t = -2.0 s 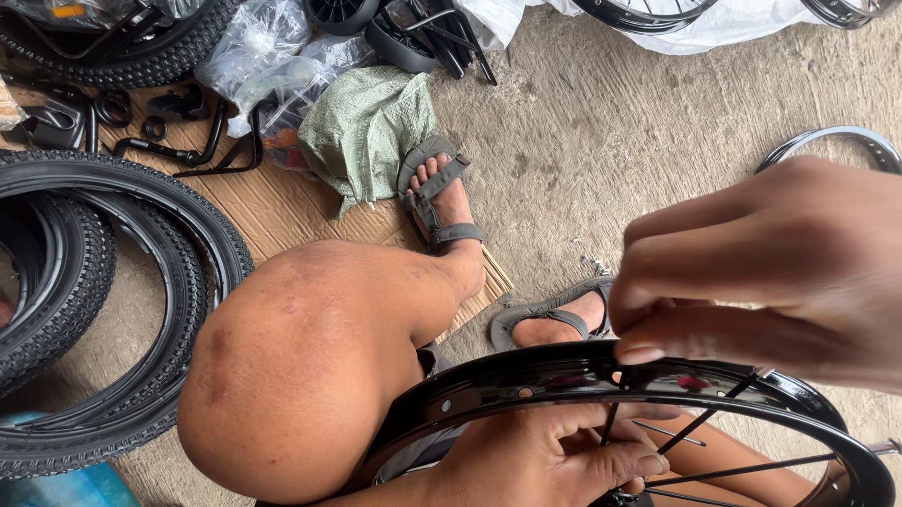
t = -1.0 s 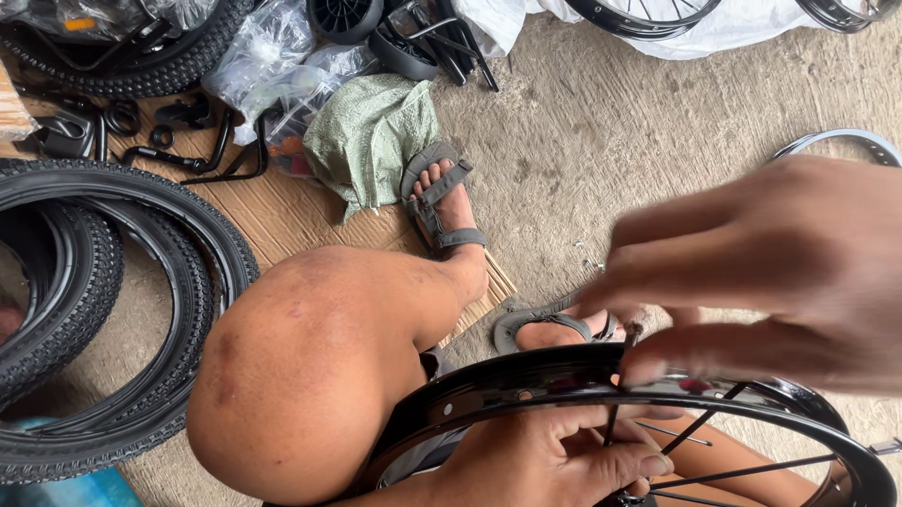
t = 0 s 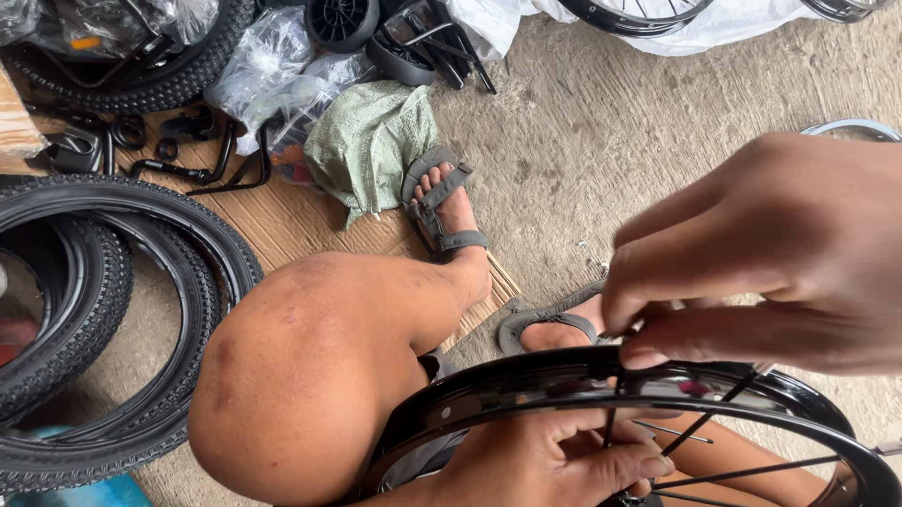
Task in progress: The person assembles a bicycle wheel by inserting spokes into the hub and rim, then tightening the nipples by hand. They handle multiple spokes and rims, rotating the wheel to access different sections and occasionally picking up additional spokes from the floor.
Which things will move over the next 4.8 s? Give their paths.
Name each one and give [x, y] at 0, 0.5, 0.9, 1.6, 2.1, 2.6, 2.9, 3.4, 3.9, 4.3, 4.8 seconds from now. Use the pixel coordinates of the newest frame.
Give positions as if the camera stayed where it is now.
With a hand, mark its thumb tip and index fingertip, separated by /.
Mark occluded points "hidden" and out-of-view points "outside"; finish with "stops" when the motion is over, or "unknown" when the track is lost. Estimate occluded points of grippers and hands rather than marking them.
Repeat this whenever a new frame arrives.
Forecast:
black bicycle wheel with hub and spokes: [624, 459] [627, 463] [633, 465] [629, 478] [600, 469] outside outside [610, 506] [611, 492] stops
silver spoke nipple: [626, 335] [619, 340] [614, 344] [605, 340] [561, 311] [571, 304] [588, 318] [594, 330] [593, 314] stops
left hand: [656, 464]/[655, 467] [652, 459]/[667, 439] [648, 460]/[672, 412] [643, 466]/[665, 410] [622, 451]/[635, 403] [622, 492]/[630, 412] outside outside outside/[567, 495] outside/[561, 505] outside
right hand: [645, 365]/[626, 350] [637, 353]/[641, 350] [633, 350]/[611, 332] [619, 369]/[618, 359] [630, 504]/[607, 451] outside outside outside outside outside outside

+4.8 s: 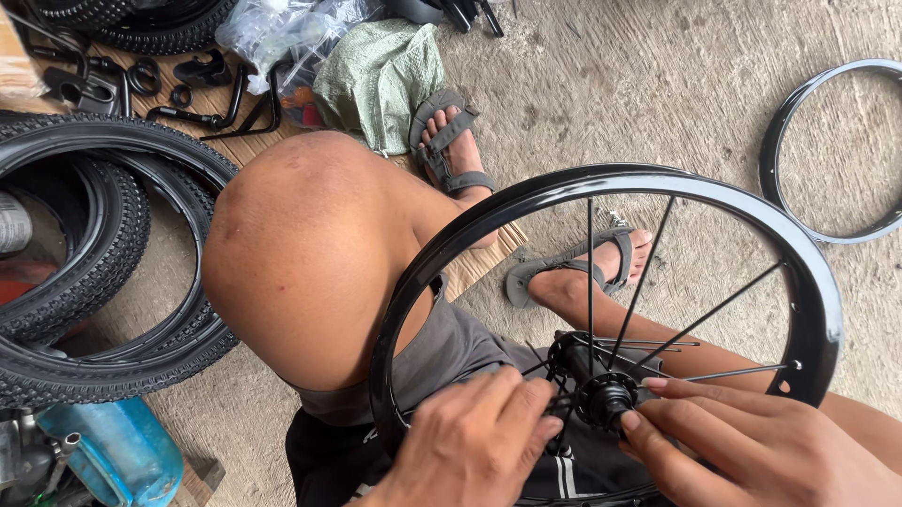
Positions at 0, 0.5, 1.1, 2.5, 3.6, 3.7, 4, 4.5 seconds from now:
black bicycle wheel with hub and spokes: [606, 369] [612, 368] [594, 363] [622, 368] [620, 353] [620, 353] [600, 351] [607, 347]
silver spoke nipple: [593, 189] [594, 174] [587, 171] [657, 189] [618, 180] [620, 160] [608, 178] [611, 183]
left hand: [550, 422]/[532, 393] [499, 417]/[501, 403] [483, 389]/[453, 382] [483, 401]/[484, 361] [488, 389]/[496, 369] [478, 395]/[482, 373] [459, 382]/[456, 357] [396, 373]/[388, 352]
right hand: [666, 466]/[643, 423] [593, 426]/[565, 359] [538, 396]/[530, 366] [588, 372]/[572, 299] [581, 373]/[539, 296] [575, 371]/[535, 303] [523, 397]/[510, 351] [553, 400]/[535, 361]

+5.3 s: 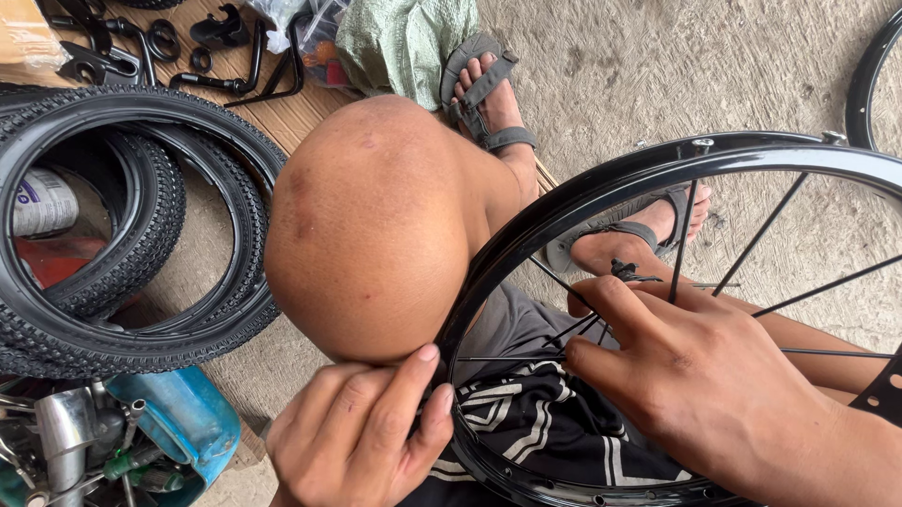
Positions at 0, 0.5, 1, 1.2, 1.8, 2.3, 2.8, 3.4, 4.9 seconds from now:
black bicycle wheel with hub and spokes: [684, 335] [689, 333] [677, 343] [677, 357] [685, 345] [681, 327] [710, 332] [621, 349] [757, 55]
silver spoke nipple: [702, 145] [709, 146] [695, 151] [691, 154] [679, 146] [766, 149] [692, 147] hidden hidden
left hand: [440, 376]/[423, 347] [460, 387]/[429, 357] [475, 397]/[448, 374] [558, 425]/[579, 392] [520, 374]/[553, 268] [503, 359]/[549, 258] [480, 395]/[492, 357] [488, 487]/[481, 406] [795, 65]/[719, 97]
right hand: [612, 386]/[591, 350] [593, 387]/[579, 366] [564, 385]/[560, 364] [566, 395]/[554, 364] [575, 373]/[570, 354] [600, 372]/[581, 315] [590, 367]/[583, 335] [600, 397]/[604, 355] [848, 134]/[859, 132]

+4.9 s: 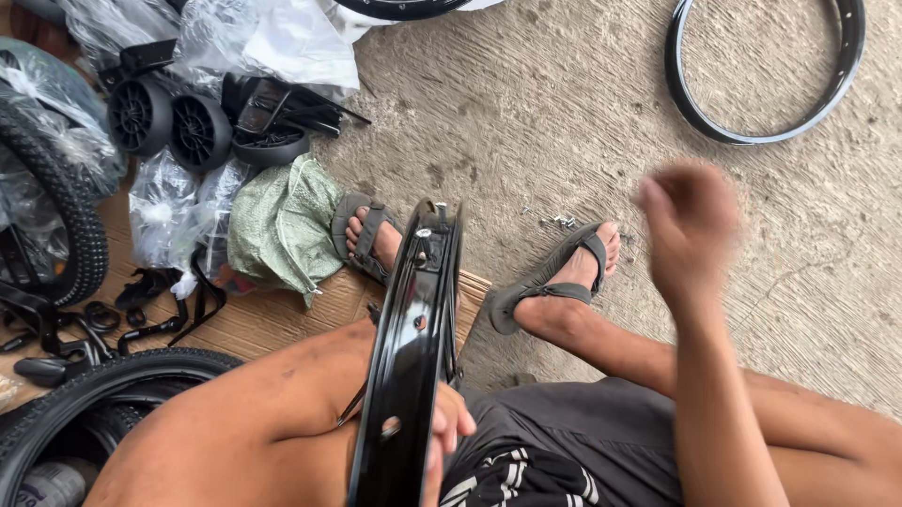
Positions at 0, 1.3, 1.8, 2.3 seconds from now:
black bicycle wheel with hub and spokes: [409, 359] [474, 368] stops
left hand: [391, 420]/[422, 362] [513, 402]/[498, 318] [512, 397]/[493, 327] [514, 387]/[493, 319]
right hand: [633, 204]/[640, 198] [528, 335]/[523, 316] [513, 327]/[510, 309] [513, 329]/[509, 311]

